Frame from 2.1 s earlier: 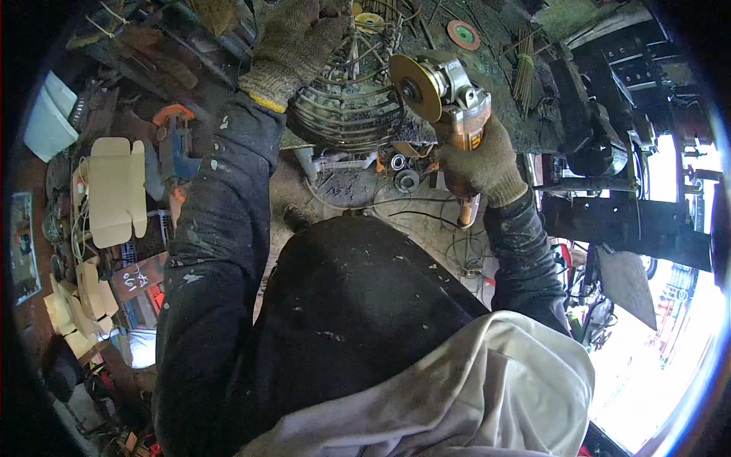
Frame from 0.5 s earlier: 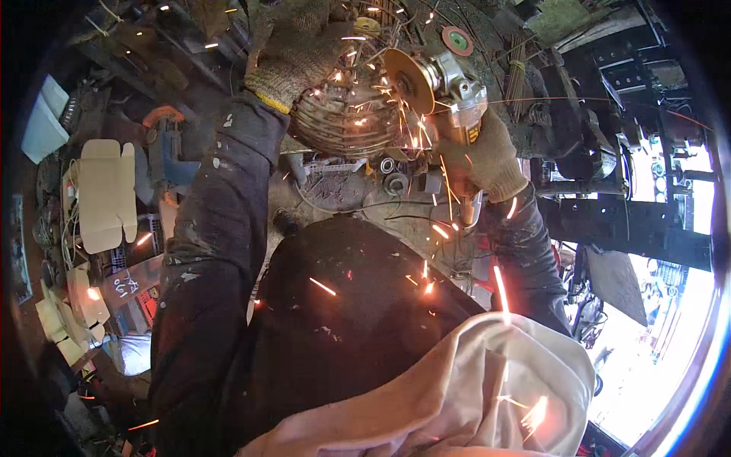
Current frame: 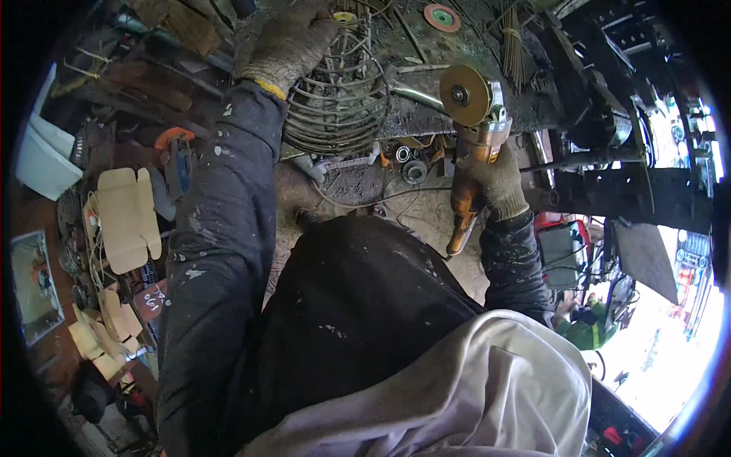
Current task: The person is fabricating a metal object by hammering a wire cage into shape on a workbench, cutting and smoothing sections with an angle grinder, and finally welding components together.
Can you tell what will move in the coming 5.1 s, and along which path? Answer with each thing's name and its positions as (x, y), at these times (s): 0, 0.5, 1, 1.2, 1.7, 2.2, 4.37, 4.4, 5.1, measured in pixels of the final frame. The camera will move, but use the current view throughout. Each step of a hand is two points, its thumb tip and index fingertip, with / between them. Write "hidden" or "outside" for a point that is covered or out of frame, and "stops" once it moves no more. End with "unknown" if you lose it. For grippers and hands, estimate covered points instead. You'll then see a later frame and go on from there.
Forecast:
orange angle grinder: (480, 139) (493, 163) (486, 167) (486, 167) (496, 177) (497, 177) (481, 219) (484, 216) (494, 200)
domed wire cage: (336, 96) (320, 90) (308, 92) (309, 90) (299, 98) (293, 92) (349, 54) (355, 52) (352, 70)
left hand: (329, 20)/(322, 11) (278, 111)/(274, 117) (266, 105)/(269, 109) (265, 103)/(267, 108) (262, 93)/(231, 92) (239, 96)/(252, 89) (335, 10)/(342, 3) (341, 9)/outside (372, 231)/(379, 211)
right hand: (460, 159)/(475, 133) (472, 178)/(482, 159) (469, 184)/(475, 163) (468, 185)/(474, 166) (477, 192)/(482, 173) (479, 191)/(485, 173) (451, 229)/(467, 216) (453, 227)/(469, 214) (471, 206)/(485, 195)

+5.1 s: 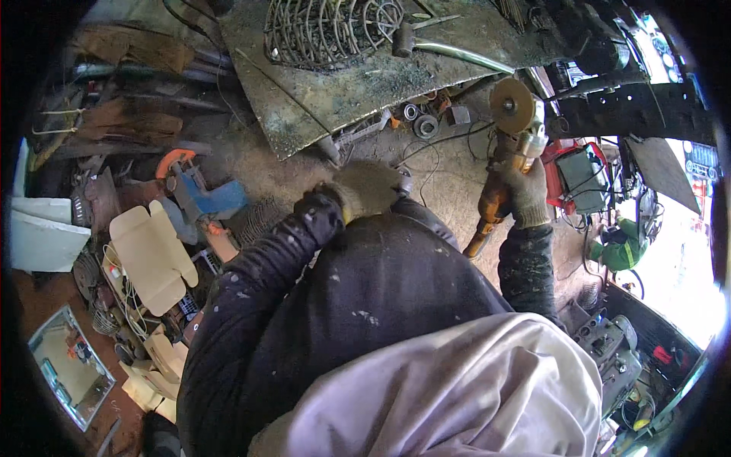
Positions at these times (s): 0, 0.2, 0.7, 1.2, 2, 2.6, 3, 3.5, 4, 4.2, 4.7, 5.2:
orange angle grinder: (520, 154) (505, 126) (461, 103) (461, 125) (454, 121) (457, 119) (459, 121) (458, 119) (456, 118) (456, 117) (452, 116) (452, 112)
left hand: (405, 210)/(405, 186) (470, 210)/(468, 169) (508, 166)/(486, 116) (486, 154)/(482, 124) (470, 145)/(468, 112) (479, 153)/(479, 127) (483, 162)/(480, 132) (478, 155)/(478, 124) (475, 150)/(471, 115) (474, 147)/(472, 113) (466, 141)/(468, 120) (462, 132)/(471, 99)
right hand: (498, 165)/(509, 149) (479, 141)/(496, 118) (498, 180)/(498, 140) (488, 223)/(499, 177) (489, 221)/(506, 171) (489, 214)/(506, 165) (491, 217)/(507, 166) (490, 215)/(506, 164) (492, 215)/(507, 167) (494, 215)/(509, 167) (490, 209)/(504, 162) (497, 206)/(509, 161)

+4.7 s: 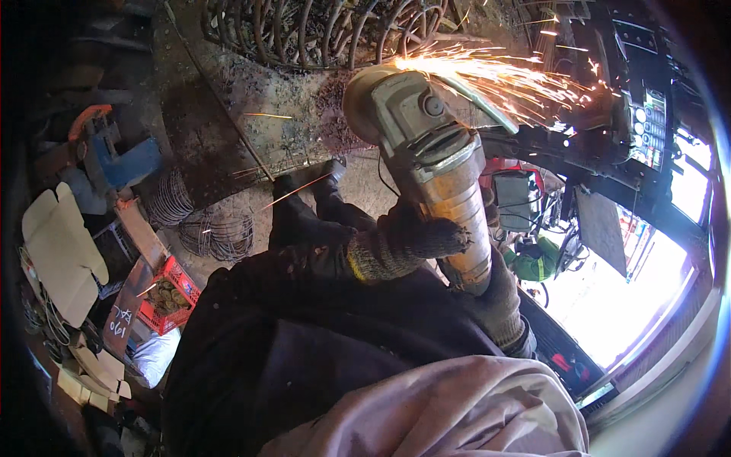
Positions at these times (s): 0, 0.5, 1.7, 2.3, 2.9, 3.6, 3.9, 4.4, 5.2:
orange angle grinder: (441, 174) (444, 171) (451, 170) (446, 169) (446, 168) (448, 167) (450, 167) (460, 179) (476, 143)
left hand: (459, 236)/(461, 191) (466, 237)/(477, 171) (471, 230)/(478, 170) (467, 234)/(481, 183) (468, 234)/(484, 175) (463, 235)/(480, 179) (468, 234)/(489, 176) (471, 241)/(485, 194) (510, 198)/(507, 147)
right hand: (450, 288)/(477, 238) (457, 284)/(482, 237) (457, 284)/(488, 235) (458, 283)/(489, 231) (459, 283)/(486, 232) (456, 280)/(484, 235) (457, 286)/(489, 234) (461, 292)/(487, 245) (505, 239)/(519, 188)

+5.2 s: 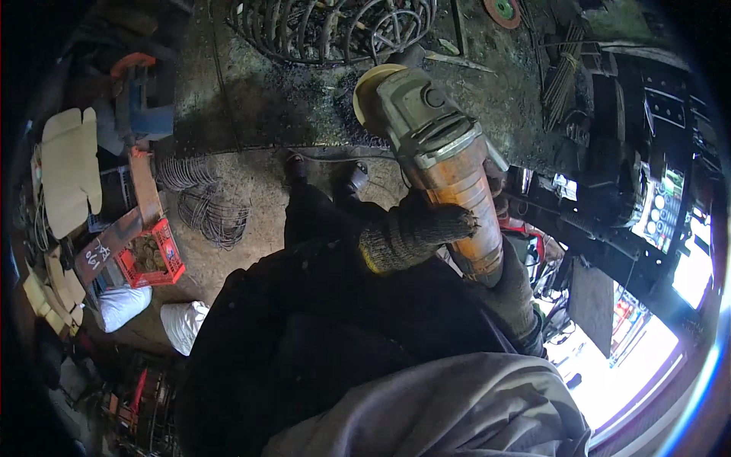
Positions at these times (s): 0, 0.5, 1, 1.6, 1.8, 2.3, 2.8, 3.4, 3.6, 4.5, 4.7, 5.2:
orange angle grinder: (448, 167) (453, 158) (458, 158) (458, 160) (456, 159) (458, 159) (461, 158) (455, 158) (455, 155) (471, 169) (466, 166) (430, 176)
left hand: (463, 220)/(476, 173) (477, 212)/(487, 157) (479, 212)/(490, 152) (480, 214)/(492, 155) (481, 214)/(492, 155) (480, 214)/(495, 154) (481, 211)/(493, 149) (462, 210)/(476, 191) (472, 213)/(481, 175) (486, 235)/(498, 157) (487, 236)/(495, 164) (444, 243)/(456, 192)
right hand: (467, 280)/(494, 229) (475, 273)/(501, 221) (481, 261)/(502, 224) (483, 263)/(504, 224) (482, 268)/(508, 221) (480, 268)/(506, 224) (482, 265)/(509, 219) (480, 268)/(507, 219) (479, 268)/(506, 218) (481, 271)/(505, 227) (478, 272)/(499, 225) (446, 286)/(467, 243)

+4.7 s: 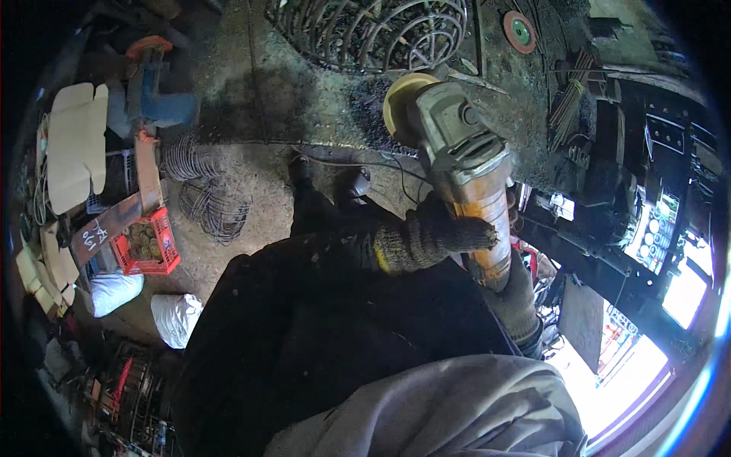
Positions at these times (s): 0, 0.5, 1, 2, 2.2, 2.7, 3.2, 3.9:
orange angle grinder: (473, 181) (441, 186) (436, 184) (435, 183) (436, 181) stops
left hand: (491, 242)/(500, 180) (452, 244)/(464, 201) (432, 235)/(453, 196) (438, 238)/(458, 187) (438, 240)/(460, 189) (442, 242)/(461, 183) (437, 241)/(457, 193) (446, 240)/(465, 189)
right hand: (477, 281)/(499, 238) (446, 293)/(468, 253) (427, 299)/(454, 263) (429, 300)/(455, 260) (428, 298)/(457, 260) (444, 287)/(463, 263) (433, 289)/(461, 258) (437, 284)/(459, 253)

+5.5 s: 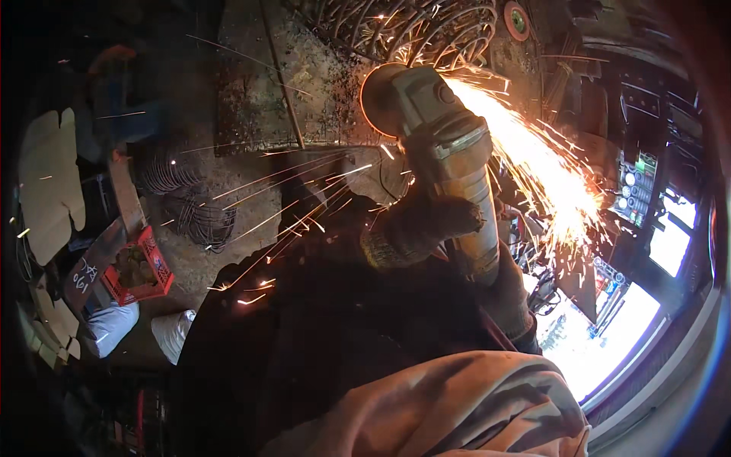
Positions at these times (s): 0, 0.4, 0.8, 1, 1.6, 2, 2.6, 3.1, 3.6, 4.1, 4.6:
orange angle grinder: (455, 165) (454, 173) (498, 167) (538, 148) (541, 130) (534, 120) (523, 105) (538, 122) stops
domed wire cage: (392, 25) (392, 25) (392, 25) (392, 25) (392, 25) (392, 25) (392, 25) outside outside (590, 143) (517, 314)
left hand: (469, 220)/(475, 184) (467, 228)/(476, 174) (510, 230)/(508, 161) (559, 196)/(542, 157) (562, 167)/(543, 140) (520, 206)/(517, 172) outside outside unknown
right hand: (461, 270)/(481, 230) (465, 278)/(486, 231) (464, 270)/(482, 224) (472, 243)/(506, 209) (491, 215)/(502, 198) (513, 197)/(513, 189) (514, 178)/(518, 166) (501, 222)/(528, 206) (467, 294)/(487, 226) (594, 299)/(576, 194) (562, 330)/(547, 242)

